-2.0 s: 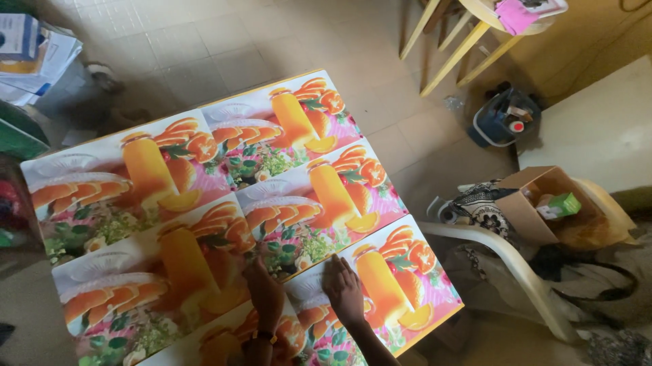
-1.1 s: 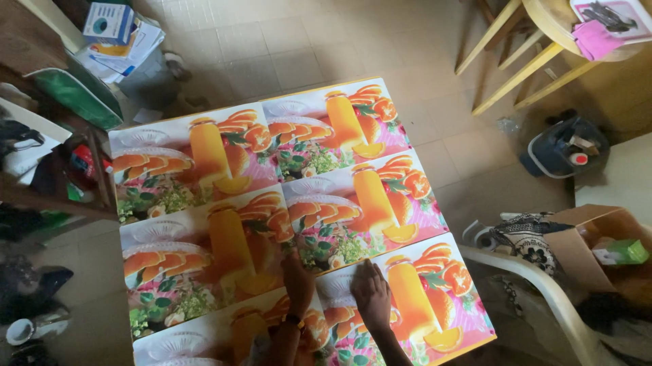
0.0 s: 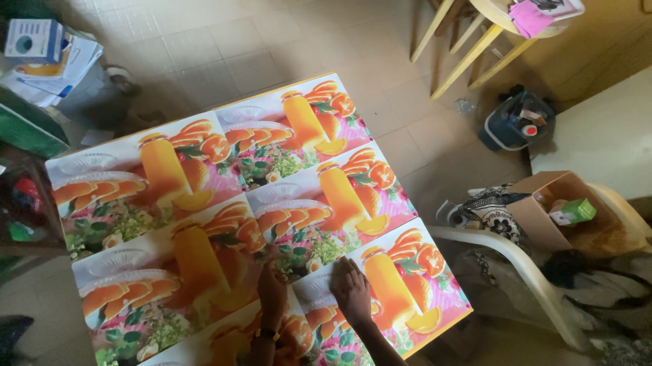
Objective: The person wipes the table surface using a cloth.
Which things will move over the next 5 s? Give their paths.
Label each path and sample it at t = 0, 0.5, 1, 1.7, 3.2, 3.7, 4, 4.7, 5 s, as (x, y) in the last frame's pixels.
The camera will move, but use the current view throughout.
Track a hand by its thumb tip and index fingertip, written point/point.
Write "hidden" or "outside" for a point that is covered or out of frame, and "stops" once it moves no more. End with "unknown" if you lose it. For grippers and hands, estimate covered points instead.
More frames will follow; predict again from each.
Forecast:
left hand: (278, 274)/(278, 258) (278, 274)/(271, 255) (276, 274)/(270, 256) (280, 271)/(276, 246) (292, 279)/(292, 271) (294, 277)/(294, 271) (317, 281)/(320, 262) (325, 280)/(325, 262) (320, 287)/(322, 265)
right hand: (333, 286)/(343, 265) (335, 274)/(341, 256) (341, 262)/(347, 240) (341, 261)/(347, 241) (324, 264)/(326, 255) (327, 257)/(329, 247) (337, 269)/(350, 247) (353, 268)/(370, 248) (357, 280)/(367, 259)

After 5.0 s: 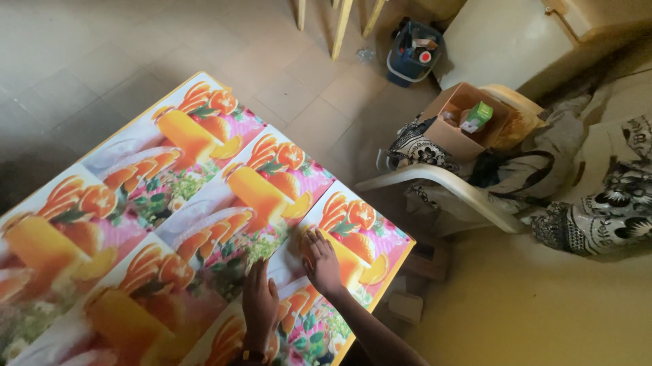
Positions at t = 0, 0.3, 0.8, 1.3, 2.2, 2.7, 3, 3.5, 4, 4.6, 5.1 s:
light blue cloth: hidden hidden outside outside (180, 358) outside outside outside outside outside outside
left hand: (270, 281)/(264, 260) (246, 337)/(239, 320) outside outside outside outside outside outside outside outside outside
right hand: (304, 259)/(306, 236) (292, 317)/(288, 309) outside outside (198, 365)/(195, 345) outside outside outside outside outside outside

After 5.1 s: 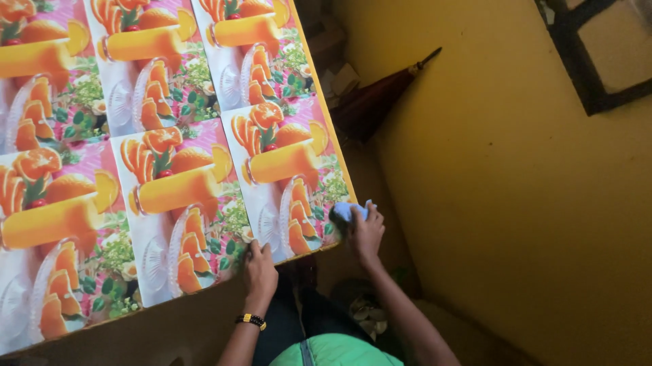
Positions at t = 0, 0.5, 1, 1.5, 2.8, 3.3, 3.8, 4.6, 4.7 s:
light blue cloth: (348, 211) (292, 213) (263, 269) (271, 210) (184, 195) (153, 199) (130, 195) (158, 268) (159, 270)
left hand: (265, 262)/(267, 247) (245, 258)/(248, 240) (247, 249)/(249, 228) (209, 248)/(218, 228) (153, 231)/(147, 218) (153, 248)/(154, 231) (132, 264)/(130, 245) (122, 288)/(115, 262) (121, 289)/(114, 262)
right hand: (351, 227)/(353, 210) (303, 224)/(294, 208) (275, 281)/(259, 266) (274, 222)/(273, 204) (204, 201)/(188, 190) (172, 203)/(154, 191) (142, 216)/(124, 197) (175, 283)/(156, 272) (178, 282)/(158, 265)

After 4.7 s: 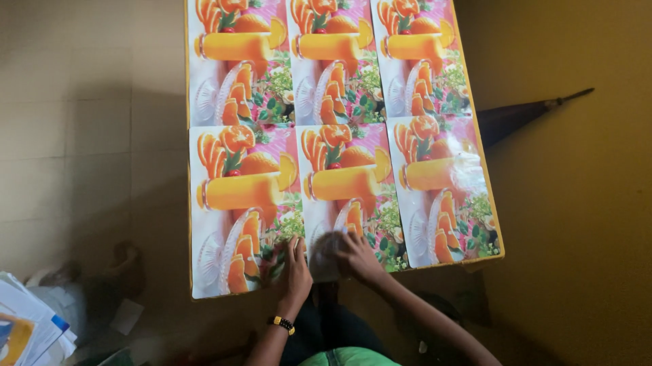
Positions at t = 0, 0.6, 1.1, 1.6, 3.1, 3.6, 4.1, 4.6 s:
light blue cloth: (327, 249) (339, 275) (349, 280) (341, 256) (240, 173) (212, 171) (230, 150) (266, 201)
left hand: (301, 260)/(302, 236) (313, 277)/(316, 257) (315, 282)/(320, 264) (287, 288)/(291, 272) (218, 245)/(223, 239) (226, 226)/(227, 209) (230, 225)/(235, 210) (205, 220)/(222, 210)
right hand: (342, 263)/(327, 245) (355, 289)/(343, 281) (358, 296)/(348, 281) (345, 272)/(338, 256) (244, 182)/(241, 170) (229, 178)/(221, 169) (237, 164)/(232, 145) (257, 215)/(266, 202)

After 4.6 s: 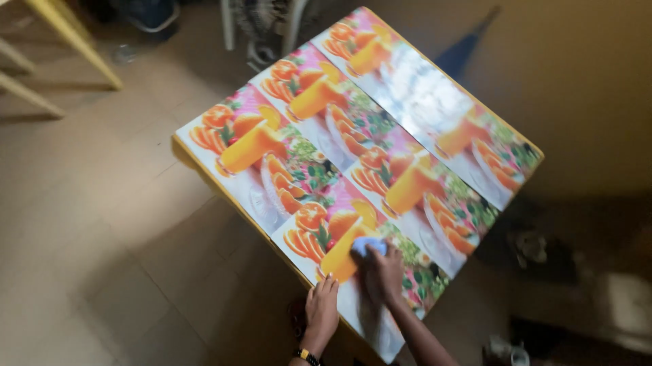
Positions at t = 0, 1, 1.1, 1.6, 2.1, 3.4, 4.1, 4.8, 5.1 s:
light blue cloth: (368, 247) (409, 298) (370, 303) (404, 297) (404, 252) (333, 190) (304, 170) (310, 184) (319, 179)
left hand: (330, 300)/(335, 282) (327, 297)/(343, 280) (328, 296)/(342, 280) (347, 283)/(353, 274) (348, 270)/(368, 262) (254, 177)/(259, 168) (232, 159)/(244, 152) (261, 182)/(272, 177) (244, 158)/(253, 152)
right hand: (370, 263)/(370, 247) (399, 313)/(405, 297) (371, 316)/(369, 301) (398, 311)/(406, 294) (395, 265)/(405, 248) (331, 200)/(338, 188) (297, 181)/(307, 168) (305, 194)/(309, 182) (310, 188)/(322, 176)

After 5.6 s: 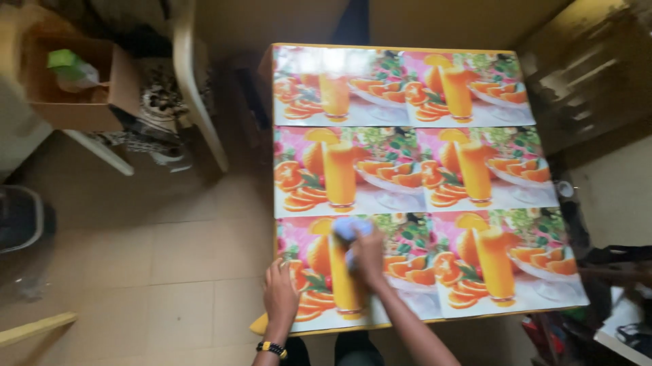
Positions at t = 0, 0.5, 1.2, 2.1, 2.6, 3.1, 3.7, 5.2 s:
light blue cloth: (350, 231) (295, 236) (344, 252) (325, 296) (344, 283) (415, 313) (356, 282) (448, 194)
left hand: (290, 279)/(287, 263) (276, 282)/(280, 262) (278, 301)/(283, 281) (281, 314)/(275, 292) (328, 317)/(328, 288) (352, 310)/(350, 288) (321, 280)/(322, 259) (341, 173)/(357, 162)
right hand: (357, 243)/(353, 224) (306, 245)/(297, 231) (343, 267)/(344, 248) (335, 308)/(327, 294) (350, 298)/(343, 284) (414, 323)/(420, 306) (360, 285)/(363, 267) (441, 200)/(457, 193)

